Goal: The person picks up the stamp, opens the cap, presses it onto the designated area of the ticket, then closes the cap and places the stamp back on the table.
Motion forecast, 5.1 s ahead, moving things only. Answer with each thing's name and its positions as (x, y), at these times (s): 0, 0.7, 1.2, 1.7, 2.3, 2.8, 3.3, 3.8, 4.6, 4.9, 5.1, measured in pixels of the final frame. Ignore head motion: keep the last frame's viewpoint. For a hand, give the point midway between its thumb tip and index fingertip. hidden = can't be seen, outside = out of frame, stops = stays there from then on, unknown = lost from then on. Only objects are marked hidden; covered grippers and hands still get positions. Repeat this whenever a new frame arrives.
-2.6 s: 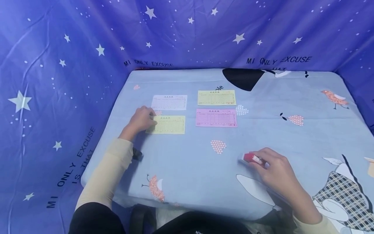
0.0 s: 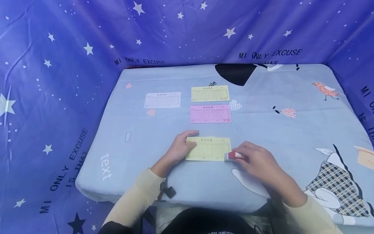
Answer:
red and white stamp: (233, 156) (226, 156) (224, 156) (224, 156) (225, 157) (226, 160) (234, 159) stops
yellow paper ticket: (208, 149) (208, 149) (207, 149) (208, 149) (208, 150) (208, 150) (209, 141) (205, 141) stops
left hand: (200, 138) (199, 139) (199, 139) (199, 139) (199, 140) (200, 140) (200, 132) (192, 124) (150, 104) stops
right hand: (236, 158) (229, 159) (228, 159) (228, 160) (228, 162) (228, 165) (237, 163) stops

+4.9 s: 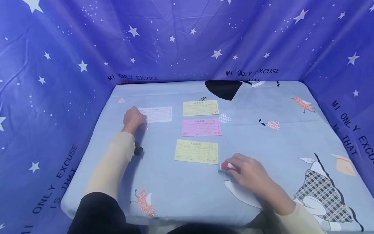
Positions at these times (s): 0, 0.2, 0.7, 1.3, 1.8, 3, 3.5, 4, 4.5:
red and white stamp: (226, 166) (226, 167) (226, 170) (223, 171) (235, 169) (225, 183) (222, 189) stops
white paper ticket: (155, 114) (155, 114) (154, 112) (158, 112) (199, 152) (201, 180) stops
left hand: (143, 117) (141, 116) (138, 110) (143, 114) (181, 153) (185, 179) stops
right hand: (229, 170) (229, 171) (228, 173) (221, 169) (233, 165) (226, 185) (222, 191) stops

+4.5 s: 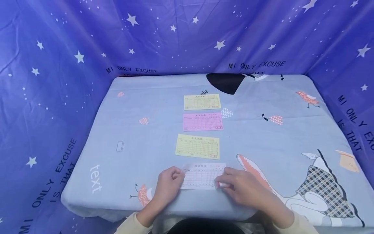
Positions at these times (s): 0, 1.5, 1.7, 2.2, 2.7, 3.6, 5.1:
red and white stamp: (222, 185) (222, 190) (222, 189) (222, 190) (221, 191) (220, 191) (241, 168)
left hand: (186, 176) (186, 181) (186, 181) (187, 179) (186, 176) (179, 149) (162, 144)
right hand: (223, 188) (225, 195) (225, 195) (226, 194) (223, 196) (221, 194) (241, 168)

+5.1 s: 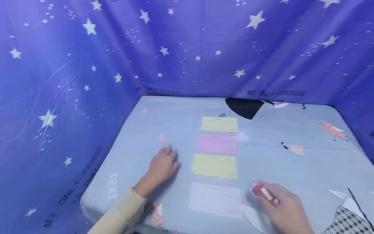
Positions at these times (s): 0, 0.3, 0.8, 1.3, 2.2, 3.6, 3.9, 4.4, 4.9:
red and white stamp: (259, 191) (260, 189) (265, 190) (262, 188) (245, 185) (246, 184) (251, 181) (268, 171) (264, 167)
clear plastic stamp cap: (138, 159) (140, 157) (145, 154) (168, 153) (235, 177) (239, 181) (242, 180) hidden hidden
left hand: (180, 158) (144, 157) (146, 156) (175, 152) (233, 176) (238, 189) (238, 188) (235, 216) (234, 213)
right hand: (259, 191) (261, 189) (268, 190) (263, 187) (249, 187) (248, 187) (254, 182) (269, 172) (265, 170)

